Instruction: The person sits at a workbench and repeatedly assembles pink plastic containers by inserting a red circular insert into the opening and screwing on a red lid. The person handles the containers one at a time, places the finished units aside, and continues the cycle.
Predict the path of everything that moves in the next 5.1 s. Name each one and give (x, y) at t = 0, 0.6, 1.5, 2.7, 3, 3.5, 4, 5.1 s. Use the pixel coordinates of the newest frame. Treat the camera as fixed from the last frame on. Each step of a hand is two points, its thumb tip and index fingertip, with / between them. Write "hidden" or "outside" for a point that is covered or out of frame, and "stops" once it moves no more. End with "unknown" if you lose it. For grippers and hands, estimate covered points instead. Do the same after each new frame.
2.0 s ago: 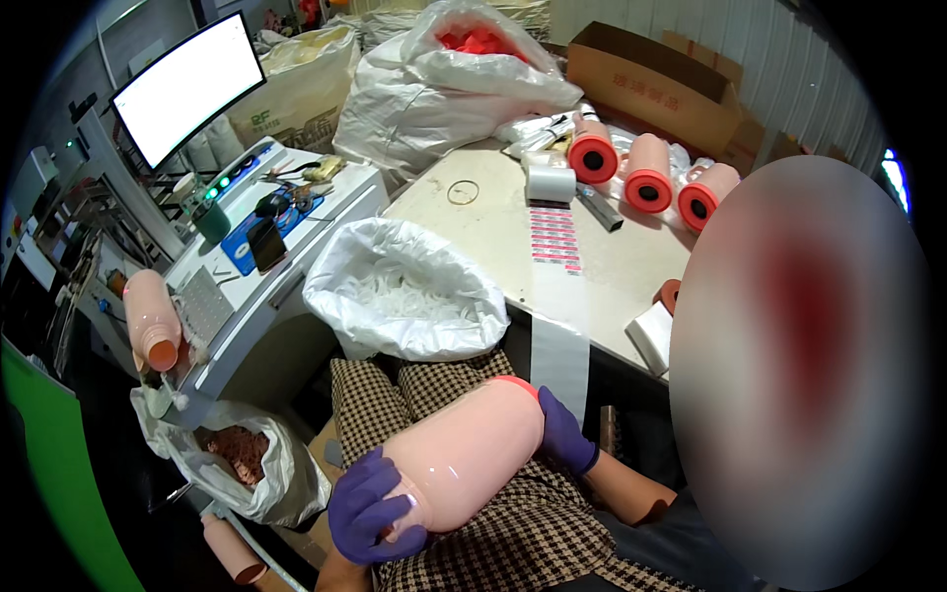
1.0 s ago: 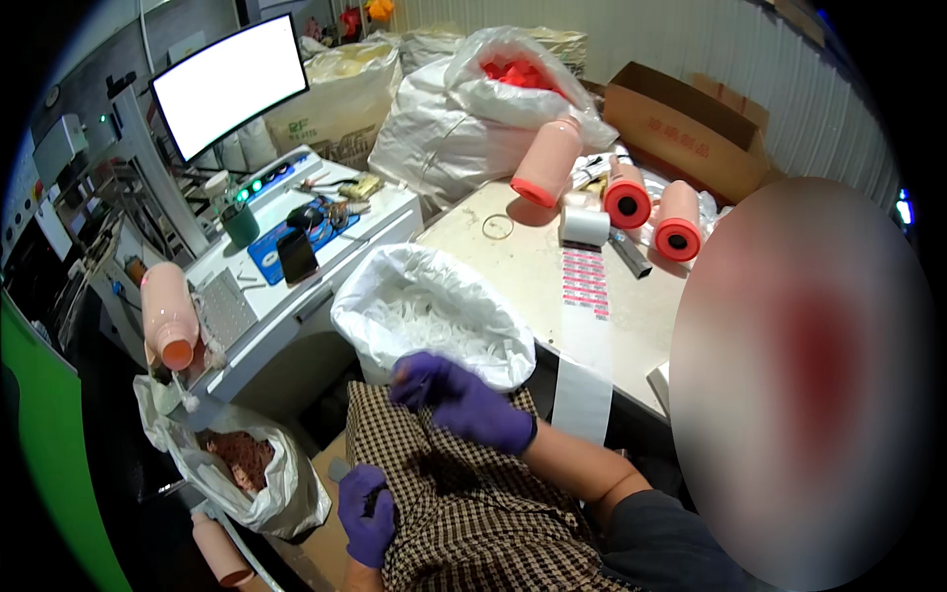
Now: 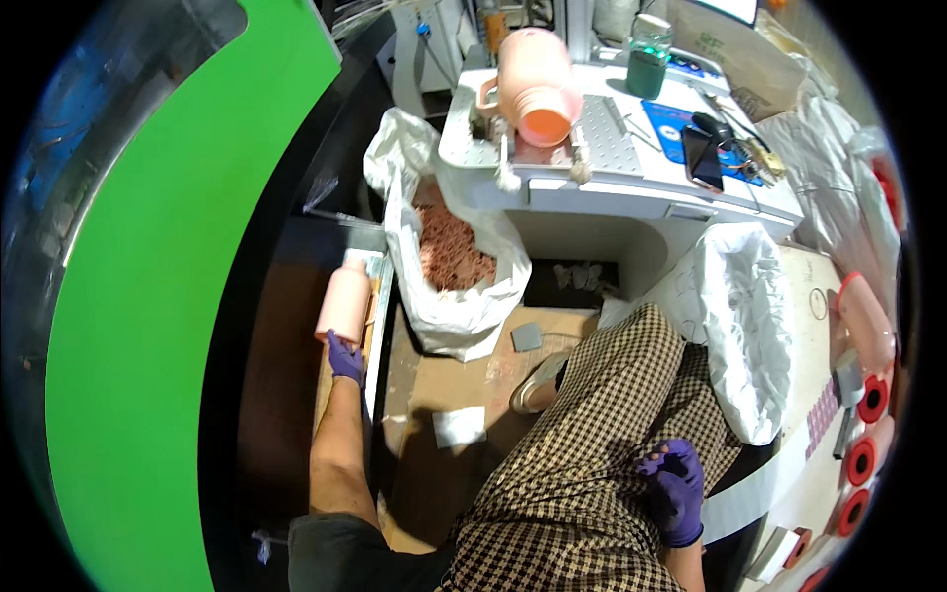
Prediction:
pink flask shell with handle: (345, 303) (341, 278) (584, 417) (589, 399) (568, 404) (534, 436) (543, 408) (567, 400)
pink plastic scrap: hidden hidden (621, 436) (698, 485) (717, 496) hidden hidden hidden
left hand: (330, 331)/(339, 331) (365, 345)/(367, 340) (613, 451)/(616, 391) (628, 476)/(666, 448) (603, 450)/(611, 402) (555, 480)/(533, 466) (582, 447)/(574, 425) (590, 420)/(581, 374)
right hand: (655, 481)/(662, 451) (632, 445)/(635, 419) (588, 487)/(647, 424) (622, 492)/(627, 471) (741, 491)/(724, 495) (504, 327)/(478, 285) (723, 340)/(728, 338) (714, 377)/(711, 366)

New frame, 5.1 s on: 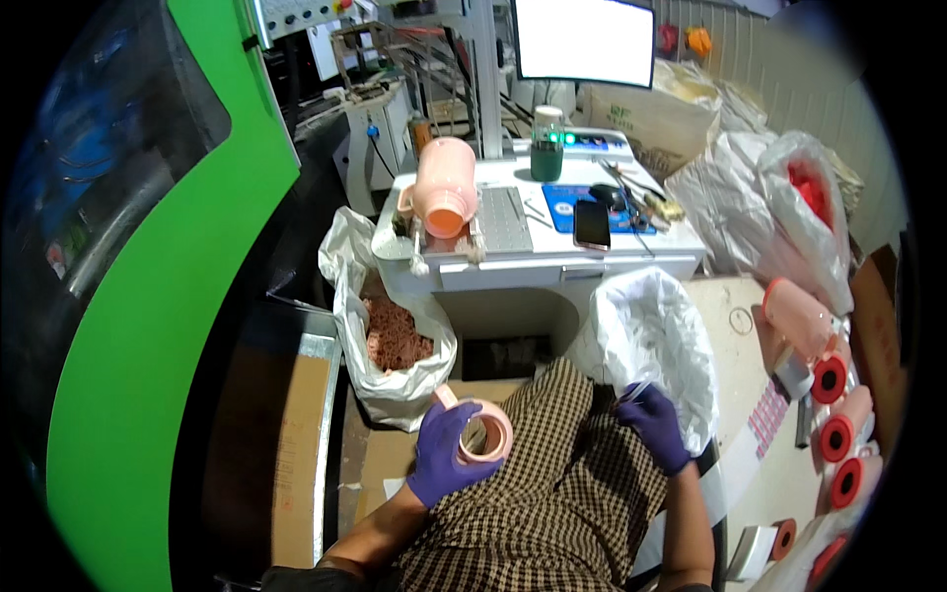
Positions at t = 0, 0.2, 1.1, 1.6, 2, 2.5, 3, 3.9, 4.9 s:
pink flask shell with handle: (445, 184) (445, 184) (445, 184) (445, 184) (445, 184) (445, 184) (445, 184) (449, 184) (588, 488)
pink flask shell with handle: (471, 432) (475, 428) (477, 414) (515, 406) (549, 441) (554, 441) (551, 444) (332, 377) (441, 182)
translucent sealing ring: (636, 392) (564, 425) (515, 448) hidden hidden hidden hidden hidden hidden
small barcode sticker: hidden hidden hidden hidden (757, 451) (745, 432) (588, 411) hidden hidden
left hand: (500, 453)/(479, 410) (499, 457)/(477, 407) (518, 466)/(516, 421) (510, 483)/(520, 463) (503, 467)/(530, 502) (517, 503)/(550, 505) (507, 527)/(534, 535) (299, 452)/(280, 436) (467, 226)/(445, 200)
right hand: (626, 408)/(622, 400) (554, 443)/(560, 431) (509, 472)/(501, 458) (595, 487)/(600, 473) (756, 455)/(766, 444) (750, 438)/(751, 438) (600, 401)/(604, 405) (466, 236)/(461, 226) (648, 517)/(662, 500)

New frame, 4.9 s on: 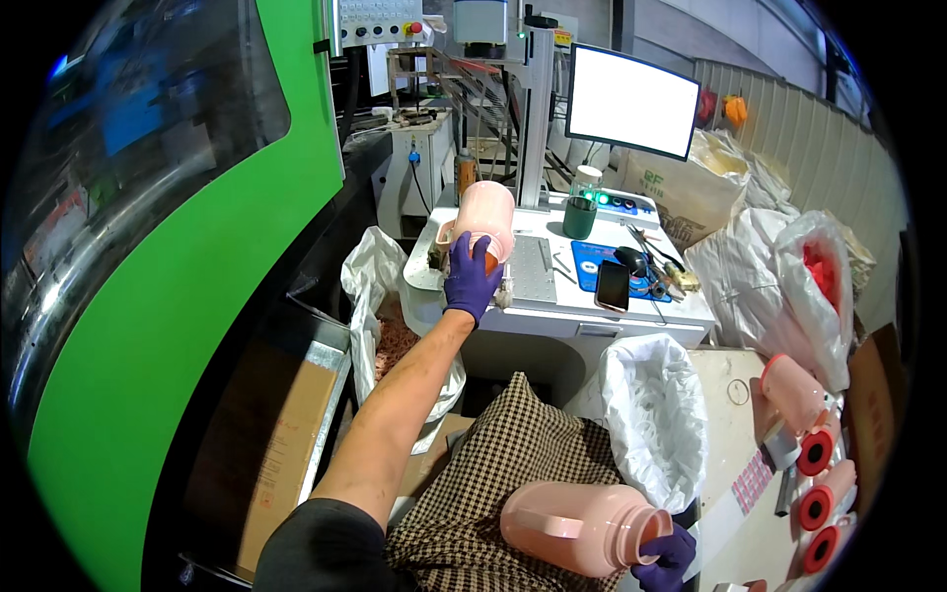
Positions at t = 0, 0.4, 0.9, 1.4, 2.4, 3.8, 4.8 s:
pink flask shell with handle: (580, 527) (565, 518) (606, 505) (529, 506) (593, 511) (572, 492) (572, 550)
red round screw lid: hidden hidden hidden hidden hidden (642, 511) outside
left hand: (500, 268)/(485, 240) (537, 323)/(528, 283) (585, 515)/(603, 470) (529, 418)/(547, 406) (543, 459)/(560, 456) (491, 465)/(496, 451) (500, 481)/(515, 467)
right hand: (629, 562)/(644, 548) (584, 558)/(602, 538) (606, 513)/(629, 471) unknown

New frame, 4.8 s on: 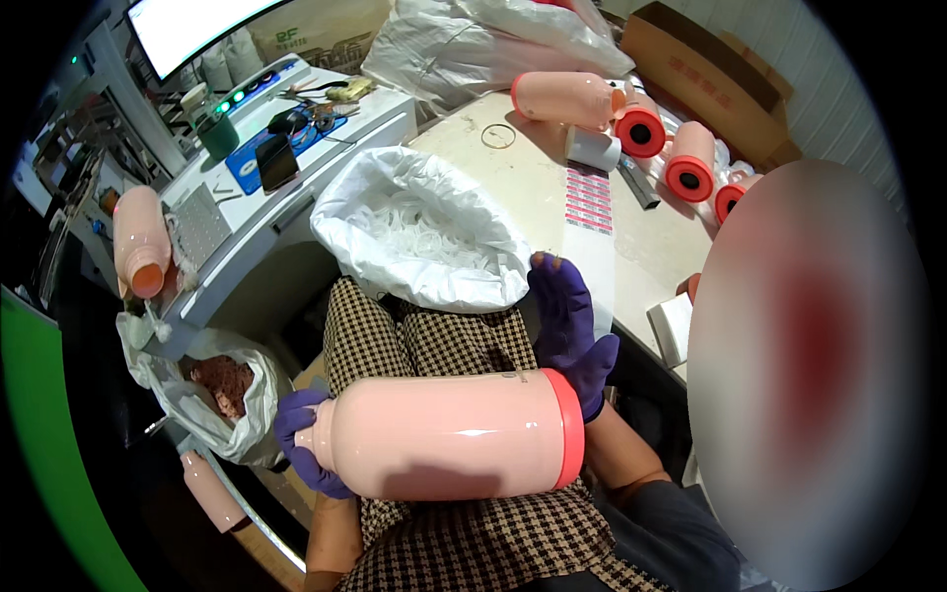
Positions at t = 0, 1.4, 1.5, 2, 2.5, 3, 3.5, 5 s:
pink flask shell with handle: (441, 435) (444, 400) (487, 394) (746, 162) (710, 164) hidden hidden (699, 154)
pink flask shell with handle: (213, 493) (213, 493) (213, 493) (213, 493) (213, 493) (213, 493) (210, 507) (284, 428)
red round screw lid: (565, 429) (546, 402) (576, 379) (718, 210) (738, 163) hidden hidden (725, 164)
left hand: (304, 446)/(311, 414) (314, 407)/(325, 394) (371, 413)/(366, 393) (364, 389)/(349, 361) (315, 386)/(307, 375) (240, 510)/(239, 510) (212, 523)/(215, 518) (398, 436)/(373, 392)
right hand: (611, 335)/(548, 263) (541, 415)/(539, 370) (555, 418)/(567, 361) (748, 207)/(738, 193) (711, 163)/(713, 148) (540, 304)/(532, 278) (455, 354)/(439, 339) (405, 437)/(393, 430)

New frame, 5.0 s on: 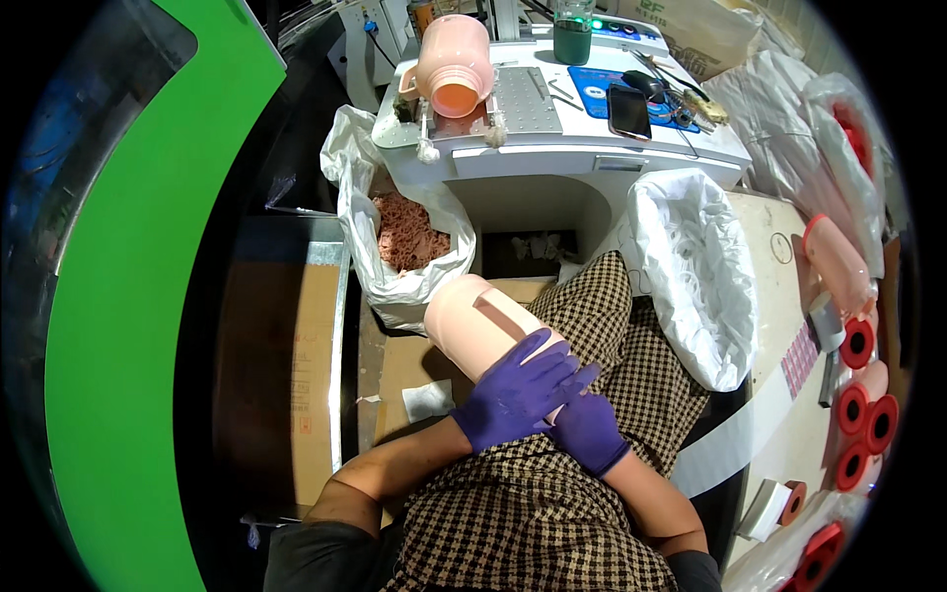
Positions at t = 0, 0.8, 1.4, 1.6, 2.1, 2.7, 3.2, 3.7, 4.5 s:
pink flask shell with handle: (488, 334) (494, 345) (486, 354) (481, 350) (442, 378) (498, 340) (495, 342) (498, 340) (504, 341)
translucent sealing ring: hidden hidden hidden hidden hidden hidden (703, 273) (531, 408) (517, 371)
pink plastic scrap: hidden hidden (579, 433) (638, 528) (399, 235) hidden hidden hidden hidden
left hand: (564, 418)/(589, 371) (575, 410)/(610, 377) (572, 403)/(594, 366) (540, 374)/(516, 312) (483, 404)/(460, 361) (514, 383)/(494, 364) (509, 371)/(480, 323) (521, 366)/(491, 316) (533, 374)/(515, 321)
right hand: (551, 418)/(550, 405) (581, 426)/(579, 411) (583, 440)/(584, 442) (627, 519)/(641, 515) (463, 289)/(432, 272) (699, 280)/(703, 272) (693, 279)/(707, 278) (550, 390)/(555, 357) (532, 398)/(523, 371)

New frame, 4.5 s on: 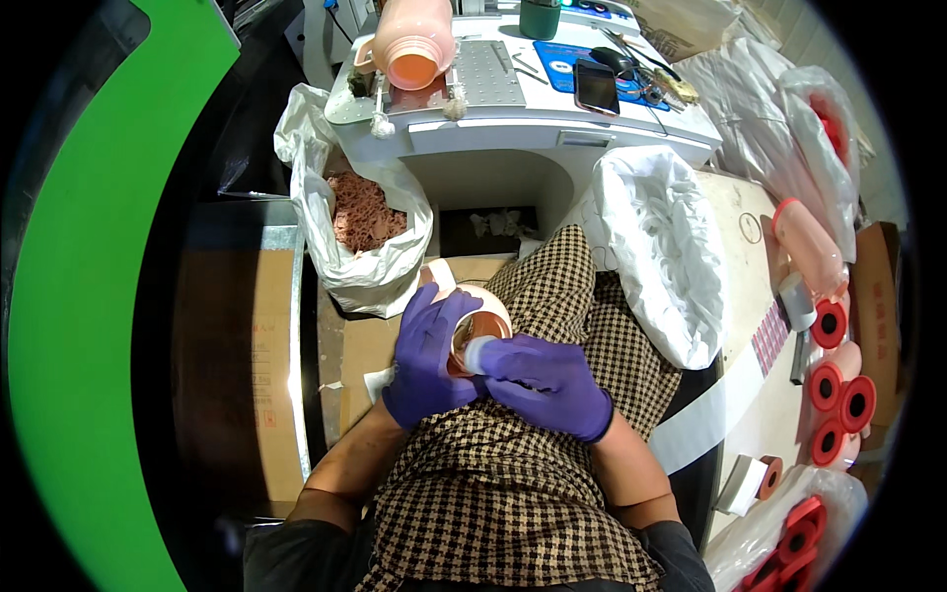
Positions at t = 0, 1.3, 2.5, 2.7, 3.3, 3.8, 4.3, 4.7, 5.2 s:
pink flask shell with handle: (413, 37) (413, 37) (413, 37) (413, 37) (420, 31) (631, 357) (595, 405) (622, 410) (547, 360)
pink flask shell with handle: (468, 326) (577, 348) (574, 341) (575, 340) (276, 265) (405, 32) (402, 29) (438, 33) (438, 33)
small barcode sticker: hidden (757, 348) (607, 305) (607, 300) hidden hidden hidden hidden hidden
left hand: (498, 356)/(478, 303) (520, 440)/(533, 440) (528, 411)/(552, 421) (526, 417)/(533, 410) (274, 369)/(239, 347) (440, 109)/(405, 76) (434, 80)/(398, 50) (578, 433)/(638, 340) (506, 287)/(517, 256)
right hand: (500, 383)/(489, 356) (758, 346)/(764, 341) (615, 305)/(630, 304) (625, 291)/(653, 275) (440, 90)/(435, 83) (677, 431)/(685, 414) (645, 447)/(658, 437) (602, 419)/(613, 361) (761, 559)/(768, 556)

